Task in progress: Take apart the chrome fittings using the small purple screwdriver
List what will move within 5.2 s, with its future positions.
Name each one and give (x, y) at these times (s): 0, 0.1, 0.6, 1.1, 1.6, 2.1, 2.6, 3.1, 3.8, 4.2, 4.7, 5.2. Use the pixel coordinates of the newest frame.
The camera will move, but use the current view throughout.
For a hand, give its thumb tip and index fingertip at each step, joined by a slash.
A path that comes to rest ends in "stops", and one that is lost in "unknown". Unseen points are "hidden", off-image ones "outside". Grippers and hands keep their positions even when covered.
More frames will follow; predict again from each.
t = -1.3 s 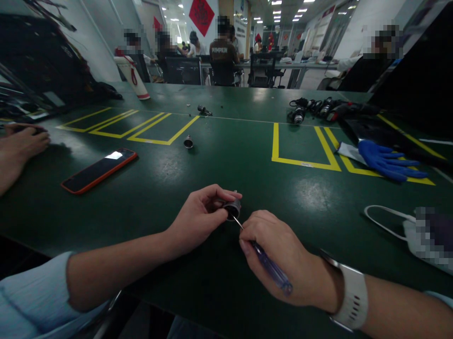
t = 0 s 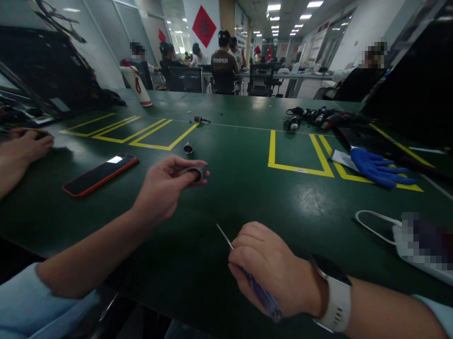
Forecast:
small purple screwdriver: (251, 278) (249, 278) (246, 274) (269, 261) (270, 219) (262, 225) (260, 223) (264, 215) (264, 216) (264, 210) (265, 216) (261, 221)
cylindrical chrome fitting: (197, 173) (171, 149) (146, 144) (226, 172) (226, 199) (227, 206) (227, 203) (226, 201) (227, 203) (225, 204) (227, 207) (227, 203)
left hand: (202, 170)/(196, 165) (178, 144)/(168, 143) (154, 130)/(139, 143) (235, 182)/(232, 167) (240, 209)/(234, 202) (239, 214)/(232, 212) (239, 208)/(231, 208) stops
right hand: (237, 273)/(233, 276) (235, 277)/(232, 277) (235, 275)/(230, 273) (252, 262)/(245, 262) (260, 216)/(244, 219) (250, 223)/(244, 229) (250, 222)/(243, 228) (252, 214)/(247, 219) (251, 215)/(247, 221) (255, 210)/(252, 215) (252, 215)/(248, 222) (249, 219)/(243, 224)

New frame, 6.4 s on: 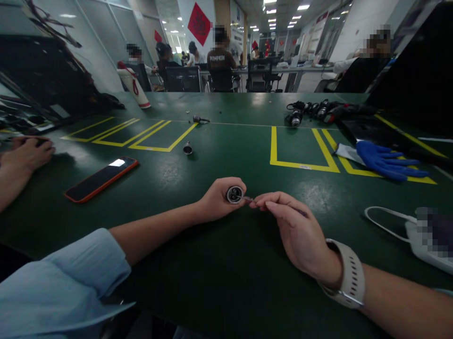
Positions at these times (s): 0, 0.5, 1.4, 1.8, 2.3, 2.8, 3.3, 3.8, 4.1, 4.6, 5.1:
small purple screwdriver: (273, 205) (271, 207) (276, 211) (274, 207) (277, 212) (274, 205) (274, 206) (277, 212) (273, 216) (270, 219) (269, 220)
cylindrical chrome fitting: (234, 194) (234, 195) (236, 199) (236, 201) (238, 203) (235, 197) (235, 199) (234, 196) (236, 199) (231, 192) (232, 194)
right hand: (267, 202)/(259, 203) (265, 203)/(258, 204) (269, 206)/(262, 209) (270, 202)/(264, 206) (267, 207)/(259, 211) (270, 201)/(262, 203) (266, 202)/(258, 204) (267, 207)/(257, 208) (262, 212)/(252, 215) (262, 216)/(250, 218) (259, 219)/(247, 219)

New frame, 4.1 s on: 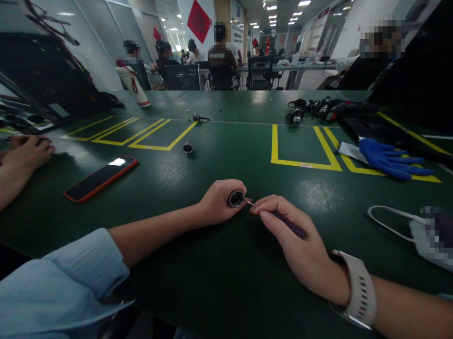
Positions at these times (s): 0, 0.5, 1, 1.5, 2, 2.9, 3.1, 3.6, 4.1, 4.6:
small purple screwdriver: (275, 216) (271, 219) (270, 220) (269, 221) (267, 220) (267, 221) (270, 220) (270, 220) (286, 228) (285, 236)
cylindrical chrome fitting: (236, 199) (231, 191) (232, 194) (233, 194) (234, 194) (233, 190) (230, 187) (227, 186) (228, 202) (224, 220)
left hand: (249, 201)/(241, 203) (251, 199)/(239, 198) (250, 198)/(238, 200) (248, 197)/(238, 199) (249, 197)/(237, 200) (251, 198)/(238, 197) (250, 198)/(237, 195) (248, 200)/(237, 194) (231, 216)/(238, 212) (221, 245)/(236, 228)
right hand: (263, 212)/(253, 215) (263, 216)/(250, 218) (259, 219)/(247, 219) (260, 219)/(250, 221) (257, 221)/(247, 220) (259, 222)/(248, 223) (262, 219)/(252, 221) (261, 220)/(252, 223) (274, 223)/(273, 240) (275, 223)/(280, 251)

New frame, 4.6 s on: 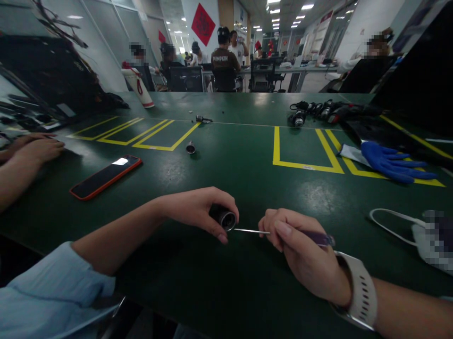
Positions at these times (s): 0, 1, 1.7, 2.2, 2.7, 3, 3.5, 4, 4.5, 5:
small purple screwdriver: (287, 235) (280, 227) (271, 230) (269, 241) (294, 245) (318, 251) (321, 267) (309, 284) (304, 289) (307, 281)
cylindrical chrome fitting: (226, 219) (231, 205) (237, 201) (238, 206) (243, 225) (244, 241) (244, 239) (242, 237) (243, 234) (241, 231)
left hand: (223, 244)/(238, 227) (235, 225)/(248, 202) (240, 208)/(244, 193) (236, 207)/(248, 198) (246, 228)/(255, 215) (246, 240)/(257, 234) (246, 240)/(258, 234) (239, 234)/(257, 231) (241, 229)/(257, 226) (240, 227)/(256, 224)
right hand: (277, 223)/(281, 251) (268, 220)/(267, 240) (256, 227)/(252, 237) (255, 240)/(251, 247) (271, 236)/(281, 261) (279, 228)/(302, 270) (278, 240)/(295, 282) (274, 257)/(283, 296) (271, 255)/(282, 296) (275, 250)/(284, 289)

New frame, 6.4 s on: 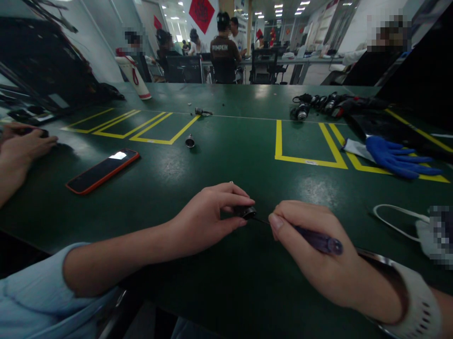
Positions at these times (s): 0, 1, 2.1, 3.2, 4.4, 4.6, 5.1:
small purple screwdriver: (296, 233) (291, 226) (299, 212) (306, 199) (313, 229) (292, 216) (290, 211)
cylindrical chrome fitting: (247, 211) (243, 202) (249, 198) (244, 199) stops
left hand: (244, 222)/(259, 206) (243, 213)/(252, 197) (254, 207)/(253, 191) (249, 206)/(253, 190) (248, 203)/(249, 190) (246, 200)/(248, 185) (247, 202)/(251, 186)
right hand: (272, 218)/(285, 248) (269, 214)/(286, 244) (277, 201)/(288, 229) (295, 183)/(303, 212) (279, 213)/(295, 251) (271, 204)/(283, 233) (267, 210)/(284, 236)

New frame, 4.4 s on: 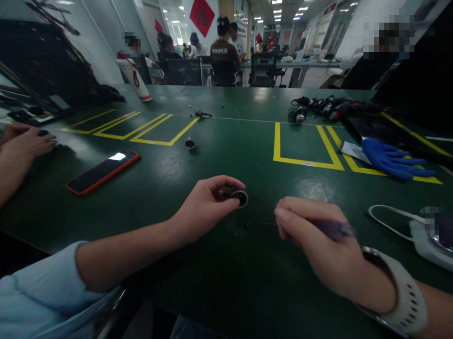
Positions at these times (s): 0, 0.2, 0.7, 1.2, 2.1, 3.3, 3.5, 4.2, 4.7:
small purple screwdriver: (308, 227) (289, 216) (287, 211) (297, 223) (284, 250) (297, 229) (303, 247) (284, 270) (282, 269)
cylindrical chrome fitting: (239, 198) (238, 196) (240, 198) (241, 198) (240, 205) (243, 205) (242, 205) (242, 208) (242, 211)
left hand: (246, 203)/(248, 191) (245, 200)/(246, 186) (245, 202)/(249, 187) (244, 204)/(250, 188) (243, 204)/(253, 195) (247, 211)/(252, 194) (247, 211)/(252, 194) (246, 213)/(253, 201) (245, 214)/(250, 206)
right hand: (275, 212)/(290, 248) (268, 204)/(280, 232) (264, 210)/(281, 235) (275, 208)/(277, 231) (260, 236)/(270, 258) (276, 217)/(286, 253) (284, 234)/(285, 264) (261, 253)/(264, 275) (259, 255)/(263, 275)

